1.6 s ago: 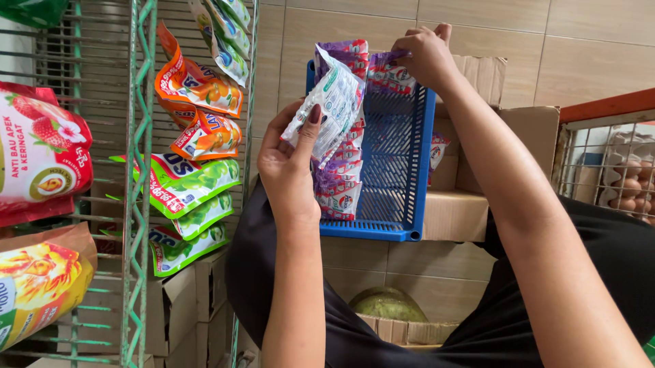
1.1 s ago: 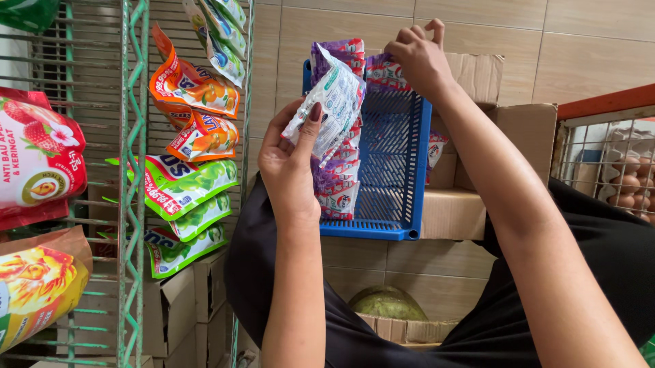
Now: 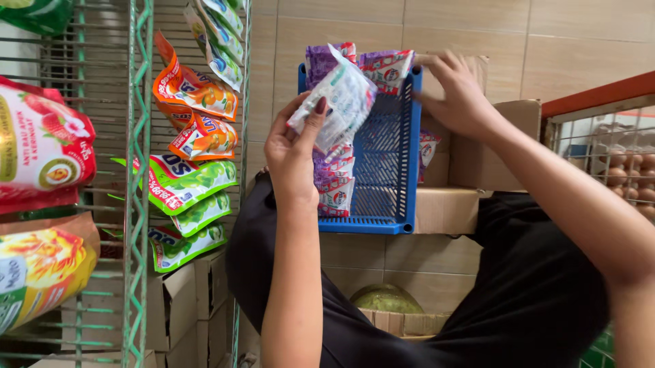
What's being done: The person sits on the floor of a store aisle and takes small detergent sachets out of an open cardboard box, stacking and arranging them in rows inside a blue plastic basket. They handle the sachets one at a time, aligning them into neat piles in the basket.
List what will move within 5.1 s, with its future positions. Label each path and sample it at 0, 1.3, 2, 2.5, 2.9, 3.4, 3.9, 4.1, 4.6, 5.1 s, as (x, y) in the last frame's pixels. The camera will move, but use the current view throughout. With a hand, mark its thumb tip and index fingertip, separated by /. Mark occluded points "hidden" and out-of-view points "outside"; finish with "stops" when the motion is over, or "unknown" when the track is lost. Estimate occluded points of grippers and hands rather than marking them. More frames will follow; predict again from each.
purple and white detergent sachet: (337, 100) (447, 144) (405, 154) (431, 158) (433, 157) (435, 144) (460, 139) (439, 158) (446, 144) (379, 97)
left hand: (321, 110)/(312, 93) (393, 132)/(390, 134) (404, 140)/(395, 126) (427, 171)/(437, 149) (429, 156)/(433, 150) (398, 143)/(402, 142) (427, 169)/(407, 127) (440, 181)/(431, 146) (378, 128)/(361, 105) (322, 119)/(315, 104)
right hand: (416, 95)/(416, 62) (481, 140)/(475, 126) (422, 216)/(414, 189) (449, 173)/(451, 153) (455, 167)/(455, 144) (461, 157)/(461, 139) (471, 149)/(481, 133) (461, 162)/(462, 149) (459, 154)/(457, 142) (372, 95)/(372, 86)

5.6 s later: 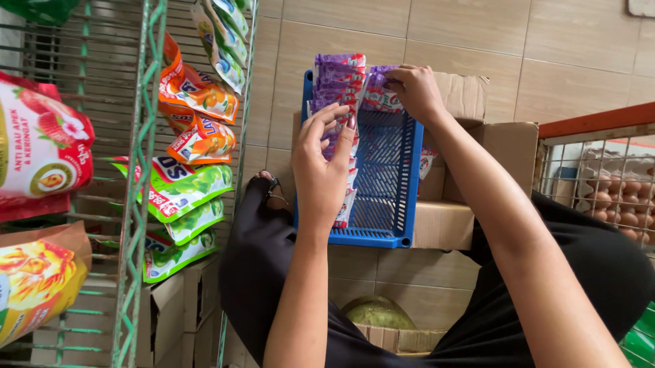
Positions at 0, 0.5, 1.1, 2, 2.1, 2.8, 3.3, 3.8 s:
purple and white detergent sachet: (384, 90) (384, 91) (401, 89) stops
purple and white detergent sachet: hidden hidden hidden (411, 183) (413, 183) (502, 163) (492, 153) (506, 136)
purple and white detergent sachet: hidden hidden hidden hidden hidden (490, 199) (485, 187) (458, 173)
left hand: (352, 125)/(346, 110) (345, 132)/(336, 113) (349, 147)/(340, 131) (381, 137)/(378, 124) (380, 135)/(376, 122) (395, 146)/(391, 136) (399, 162)/(395, 153) (430, 180)/(437, 171)
right hand: (382, 80)/(376, 70) (385, 79)/(382, 68) (462, 160)/(459, 152) (400, 176)/(410, 169) (408, 176)/(415, 168) (526, 172)/(515, 170) (515, 158)/(507, 157) (527, 171)/(511, 158)

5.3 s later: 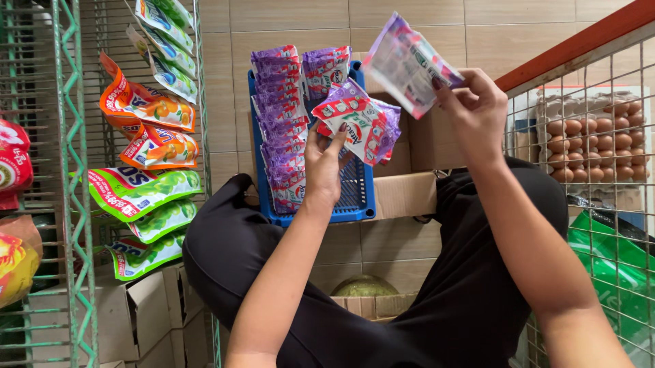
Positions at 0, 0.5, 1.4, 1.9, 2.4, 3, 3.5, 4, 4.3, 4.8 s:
purple and white detergent sachet: (409, 66) (352, 102) (339, 105) (353, 105) (360, 128) (368, 116) (322, 82) (321, 80) (327, 78) (327, 78)
purple and white detergent sachet: (351, 121) (345, 136) (300, 108) (305, 111) (322, 102) (213, 122) (234, 104) (237, 104) (246, 103) (296, 124)
purple and white detergent sachet: (381, 131) hidden hidden hidden hidden (235, 106) (247, 84) (253, 87) (263, 83) (321, 120)
left hand: (343, 132)/(331, 117) (332, 131)/(326, 112) (300, 110)/(295, 100) (312, 111)/(304, 102) (332, 116)/(320, 111) (196, 115)/(183, 108) (211, 102)/(207, 98) (212, 99)/(213, 96) (222, 97)/(222, 94) (278, 115)/(275, 113)
right hand: (437, 86)/(441, 79) (374, 148)/(367, 137) (356, 164)/(354, 129) (390, 122)/(393, 118) (374, 153)/(368, 132) (365, 131)/(367, 116) (314, 92)/(319, 78) (321, 73)/(332, 63) (337, 78)/(340, 55) (453, 124)/(445, 109)

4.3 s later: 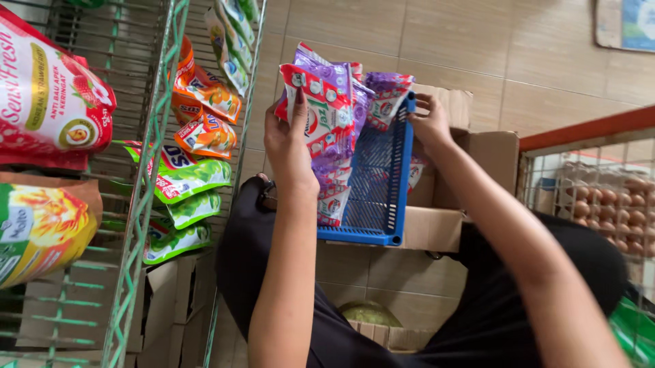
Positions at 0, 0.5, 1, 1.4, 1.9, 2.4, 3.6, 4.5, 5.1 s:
purple and white detergent sachet: (319, 112) (377, 154) (446, 190) (445, 189) (457, 176) (468, 147) (473, 174) (483, 157) (393, 135)
purple and white detergent sachet: (342, 97) (384, 143) (442, 178) (433, 173) (415, 188) (411, 173) (402, 151) (399, 144) (341, 101)
left hand: (300, 102)/(296, 98) (346, 131)/(340, 127) (396, 164)/(391, 157) (403, 163)/(397, 156) (409, 163)/(403, 150) (399, 152)/(396, 142) (413, 152)/(405, 146) (401, 141)/(394, 133) (336, 106)/(326, 105)
right hand: (400, 105)/(406, 85) (509, 174)/(502, 158) (483, 167)/(464, 157) (441, 183)/(434, 170) (451, 169)/(449, 159) (483, 159)/(485, 152) (449, 184)/(446, 172) (469, 165)/(463, 162) (392, 133)/(391, 127)

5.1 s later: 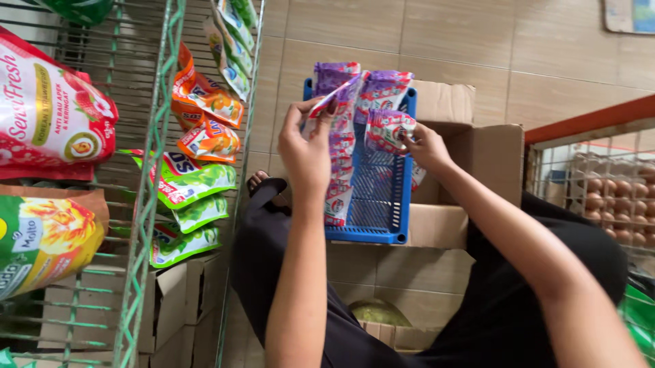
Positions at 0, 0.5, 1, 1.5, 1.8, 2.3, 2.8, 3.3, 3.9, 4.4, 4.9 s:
purple and white detergent sachet: (390, 132) (385, 107) (384, 104) (385, 101) (387, 97) (388, 100) (395, 110) stops
purple and white detergent sachet: (336, 100) (357, 105) (351, 103) (351, 100) (355, 98) (352, 100) (349, 102) (383, 134) (437, 147) (429, 181) (429, 154)
left hand: (331, 106)/(322, 106) (355, 104)/(347, 105) (348, 103)/(342, 104) (346, 101)/(340, 102) (349, 100)/(344, 101) (348, 100)/(343, 100) (336, 100)/(335, 101) (365, 119)/(367, 113) (411, 161)/(402, 153) (424, 194)/(420, 152) (403, 152)/(402, 134)
right hand: (392, 129)/(391, 124) (364, 120)/(391, 99) (359, 115)/(406, 81) (362, 117)/(396, 91) (360, 115)/(391, 101) (366, 115)/(407, 80) (383, 156)/(404, 110) (448, 176)/(442, 148) (473, 143)/(466, 134) (454, 179)/(449, 166) (453, 159)/(452, 154)

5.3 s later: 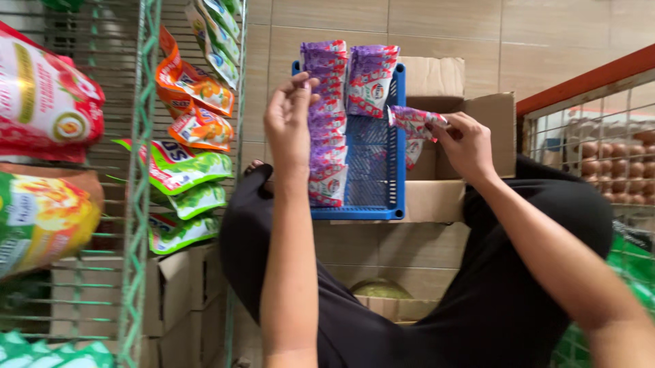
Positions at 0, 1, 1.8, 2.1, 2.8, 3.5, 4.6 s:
purple and white detergent sachet: (418, 123) (369, 98) stops
purple and white detergent sachet: hidden hidden (414, 144) (414, 144) (401, 141) (424, 140) (362, 104)
left hand: (299, 85)/(303, 76) (301, 84)/(308, 73) (340, 97)/(346, 92) (387, 123)/(390, 119) (389, 139)/(385, 133) (392, 137)/(388, 131) (360, 116)/(354, 109)
right hand: (429, 125)/(431, 116) (370, 86)/(392, 69) (453, 145)/(475, 129) (437, 144)/(454, 127) (396, 152)/(413, 115) (416, 137)/(428, 127) (427, 112)/(422, 114)

